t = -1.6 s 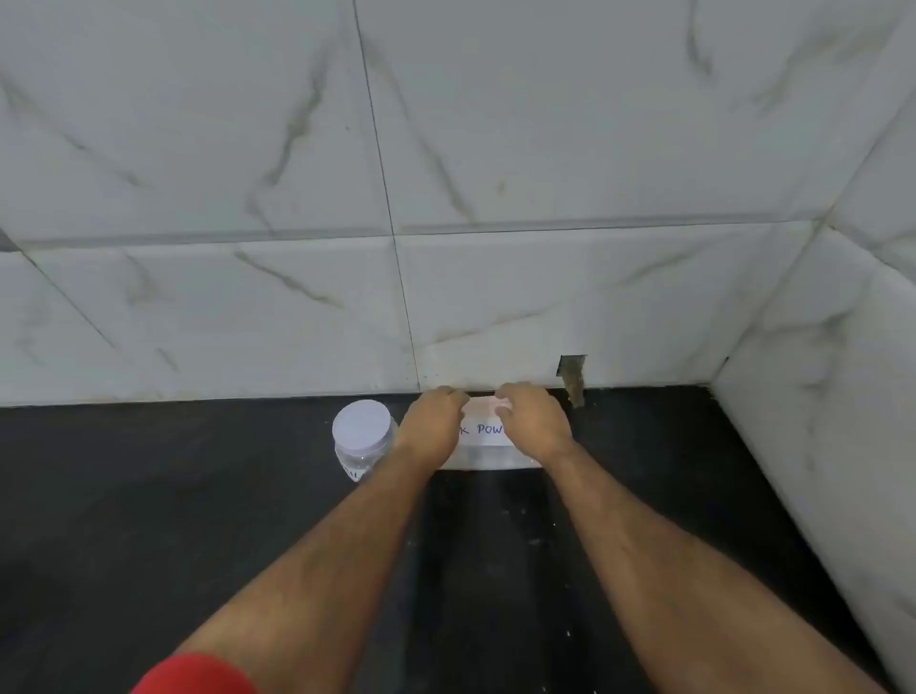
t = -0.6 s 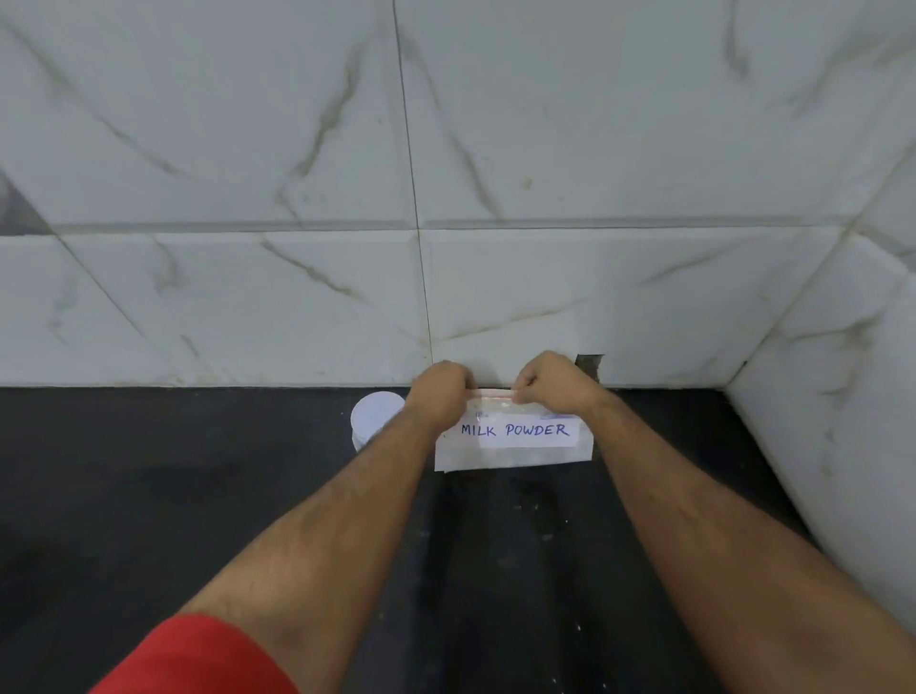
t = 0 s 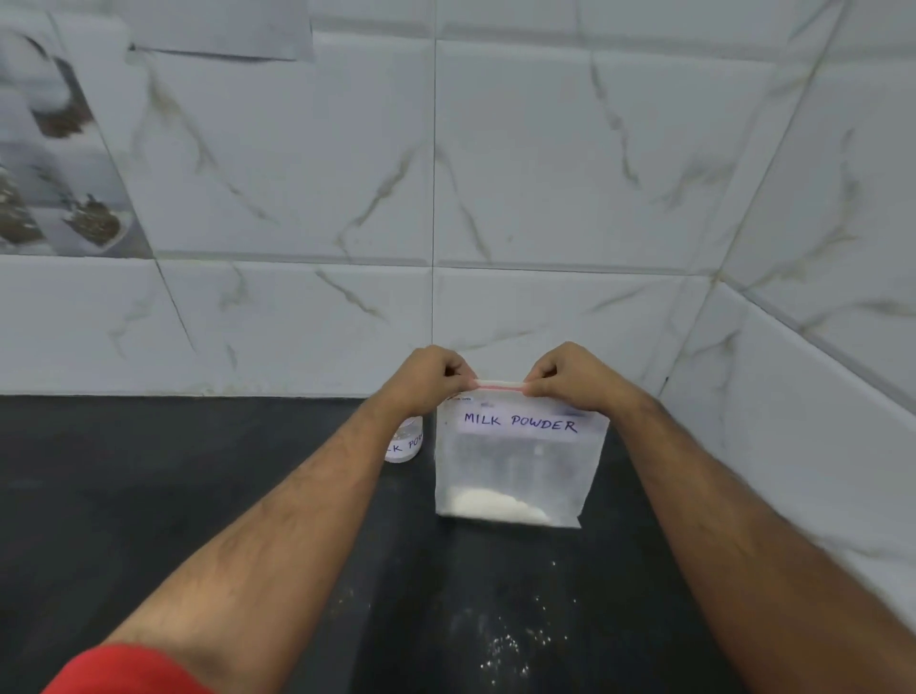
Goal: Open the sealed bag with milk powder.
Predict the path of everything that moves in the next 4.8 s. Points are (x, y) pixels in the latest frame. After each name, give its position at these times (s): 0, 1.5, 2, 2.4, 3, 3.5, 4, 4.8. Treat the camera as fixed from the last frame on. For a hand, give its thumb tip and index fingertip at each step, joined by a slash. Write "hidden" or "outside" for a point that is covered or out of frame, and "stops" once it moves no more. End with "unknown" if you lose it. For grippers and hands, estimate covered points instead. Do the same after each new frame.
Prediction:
clear zip bag of milk powder: (517, 458) (501, 530) (497, 529) (499, 525) (502, 524) (504, 521) (495, 510) (487, 485)
left hand: (472, 383)/(468, 388) (435, 430)/(439, 435) (433, 429)/(438, 438) (434, 427)/(441, 436) (433, 422)/(437, 431) (427, 420)/(431, 436) (419, 412)/(421, 426) (403, 398)/(408, 407)
right hand: (528, 391)/(528, 393) (445, 430)/(446, 436) (444, 424)/(444, 434) (462, 426)/(458, 435) (483, 424)/(483, 436) (508, 424)/(509, 437) (548, 426)/(550, 439) (583, 431)/(590, 441)

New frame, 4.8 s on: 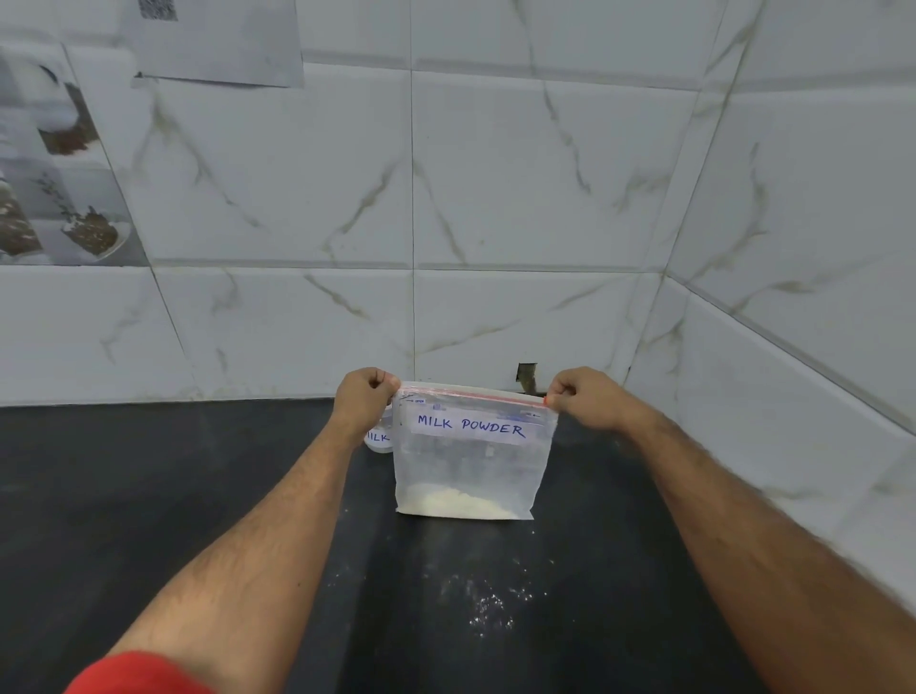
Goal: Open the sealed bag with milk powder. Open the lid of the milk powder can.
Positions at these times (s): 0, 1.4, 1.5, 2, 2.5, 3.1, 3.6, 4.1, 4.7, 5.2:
clear zip bag of milk powder: (469, 454) (472, 475) (469, 467) (483, 435) (521, 422) (515, 439) (512, 447) (491, 435) stops
left hand: (391, 382)/(396, 390) (431, 423)/(421, 437) (427, 417)/(413, 432) (429, 380)/(419, 393) (477, 370)/(466, 381) (487, 381)/(475, 389) (510, 381)/(481, 397) (412, 386)/(404, 391) (368, 429)/(352, 398) (379, 425)/(365, 400)
right hand: (552, 401)/(557, 408) (480, 414)/(476, 416) (506, 404)/(498, 407) (532, 372)/(520, 377) (564, 366)/(551, 359) (558, 389)/(549, 386) (529, 376)/(544, 371) (436, 348)/(436, 336) (396, 439)/(413, 402) (391, 434)/(398, 407)

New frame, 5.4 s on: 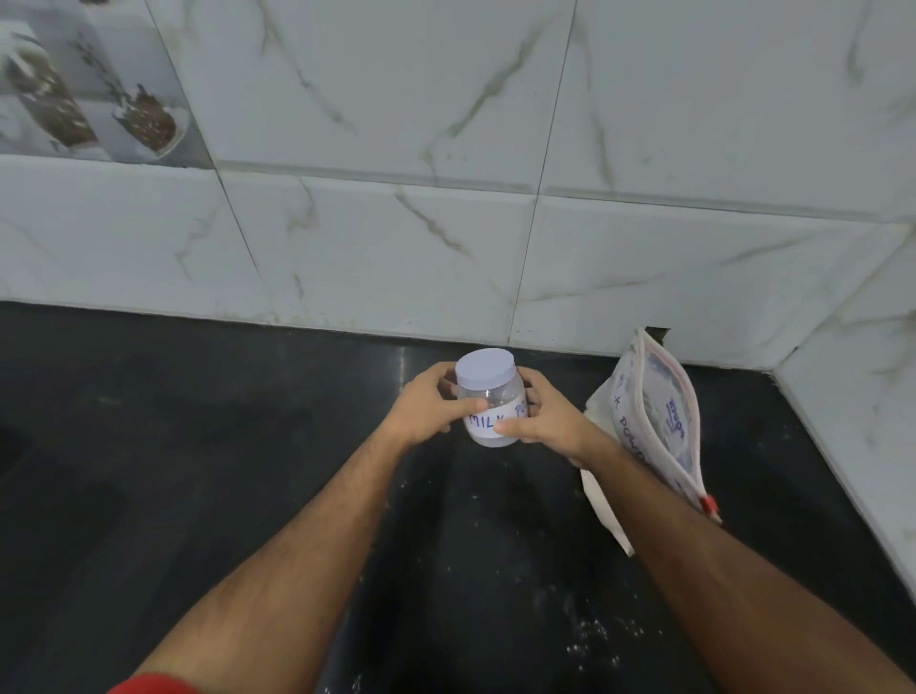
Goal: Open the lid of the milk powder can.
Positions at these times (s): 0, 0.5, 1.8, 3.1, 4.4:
clear labelled jar: (492, 411) (480, 490) (455, 495) stops
white round jar lid: (485, 368) (475, 426) (450, 433) stops
left hand: (486, 403)/(467, 370) (487, 428)/(490, 394) (438, 453)/(429, 387) (462, 466)/(443, 378) (444, 460)/(427, 374)
right hand: (490, 425)/(504, 374) (469, 505)/(475, 448) (425, 516)/(470, 440) (420, 521)/(478, 436) (421, 526)/(477, 440)

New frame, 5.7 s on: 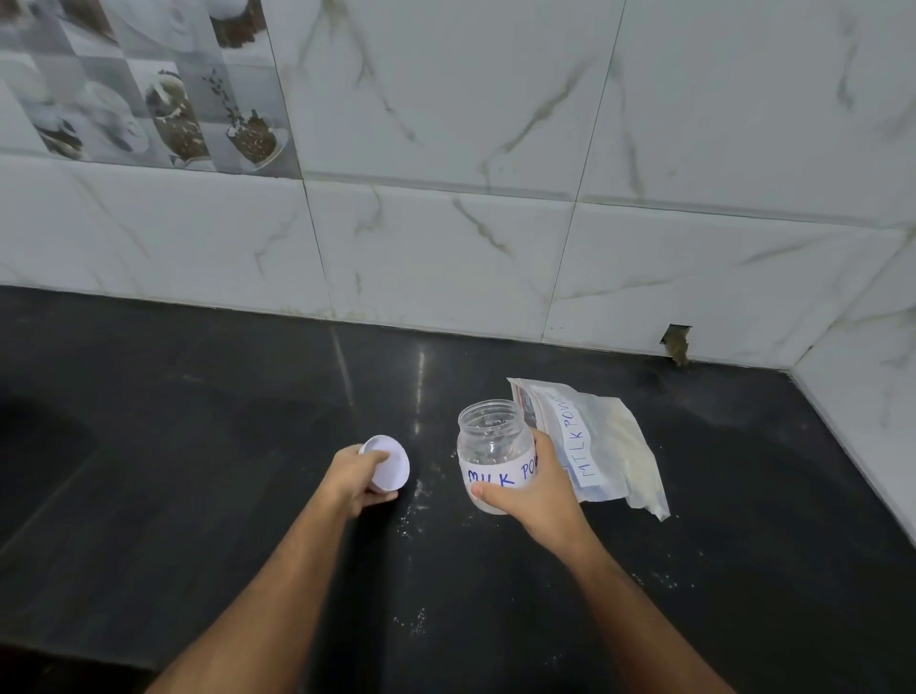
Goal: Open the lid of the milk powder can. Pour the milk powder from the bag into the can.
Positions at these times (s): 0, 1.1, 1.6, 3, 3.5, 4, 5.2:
clear zip bag of milk powder: (597, 448) (597, 448) (597, 448) (696, 442) (755, 449) (828, 480) (855, 492)
clear labelled jar: (497, 458) (446, 455) (446, 461) stops
white round jar lid: (385, 464) hidden hidden (384, 487) stops
left hand: (389, 458)/(386, 456) (397, 476)/(428, 443) (397, 475)/(408, 446) (613, 361)/(581, 374) (628, 382)/(628, 387) (648, 388)/(624, 348) (664, 400)/(669, 404)
right hand: (470, 491)/(509, 427) (424, 498)/(456, 439) (436, 508)/(461, 442) (648, 384)/(642, 387) (717, 383)/(700, 373) (743, 366)/(713, 367) (732, 368)/(710, 371)

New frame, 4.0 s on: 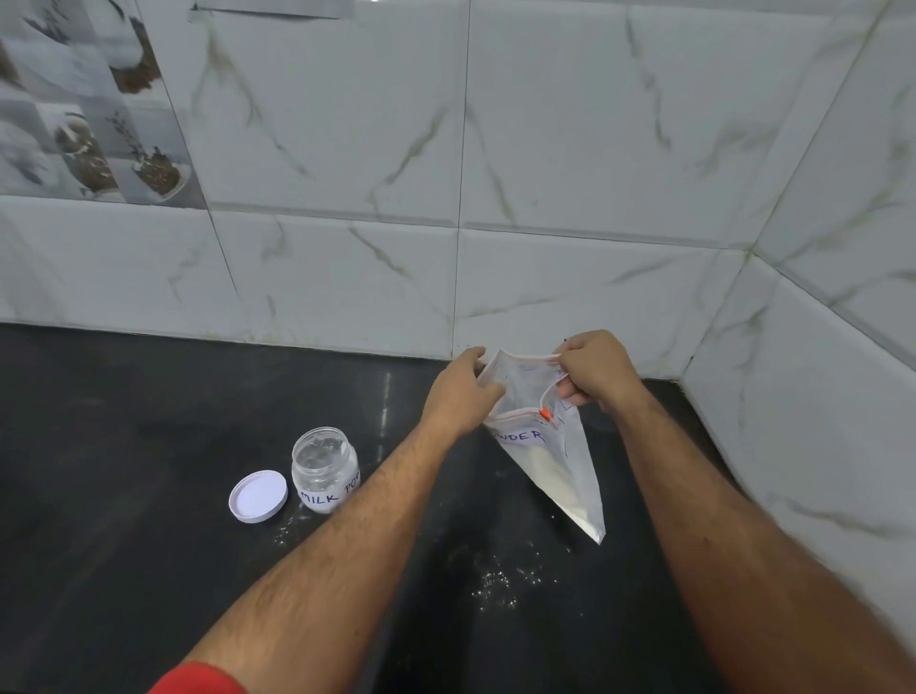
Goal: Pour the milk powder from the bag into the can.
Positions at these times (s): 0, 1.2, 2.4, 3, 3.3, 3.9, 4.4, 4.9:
clear zip bag of milk powder: (541, 441) (533, 450) (483, 356) (486, 361) (479, 368) (476, 372) (486, 367) (478, 335)
left hand: (495, 389)/(482, 354) (509, 399)/(511, 402) (412, 310)/(405, 299) (408, 329)/(400, 326) (399, 330)/(397, 331) (395, 343)/(393, 339) (441, 300)/(447, 300) (457, 274)/(457, 277)
right hand: (577, 366)/(552, 368) (566, 368)/(549, 372) (562, 346)/(566, 344) (569, 330)/(577, 332) (559, 333)/(562, 337) (554, 338)/(550, 339) (557, 362)/(556, 356) (533, 397)/(530, 399)

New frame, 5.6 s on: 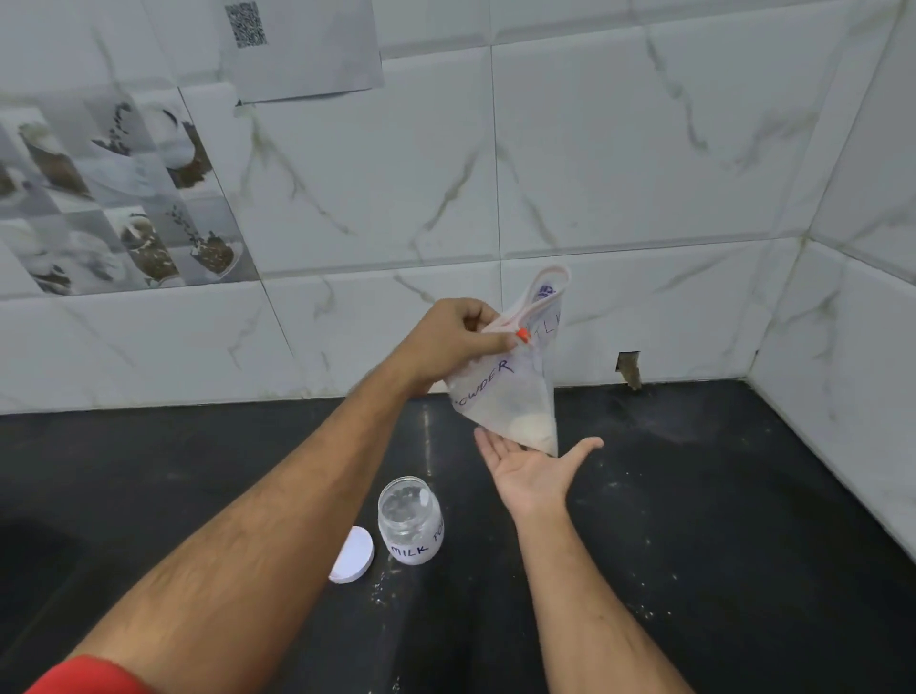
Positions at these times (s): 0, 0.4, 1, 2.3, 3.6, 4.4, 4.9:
clear zip bag of milk powder: (512, 372) (473, 370) (453, 382) (429, 426) (423, 428) (402, 434) (392, 427)
left hand: (516, 345)/(503, 339) (426, 372)/(410, 373) (389, 420)/(381, 401) (391, 488)/(389, 464) (390, 498)/(387, 475) (391, 494)/(392, 465) (391, 485)/(389, 464)
right hand: (596, 430)/(511, 410) (598, 388)/(536, 374) (552, 373)/(538, 372) (508, 358)/(495, 362) (541, 353)/(482, 347) (442, 373)/(423, 385) (428, 368)/(405, 377)

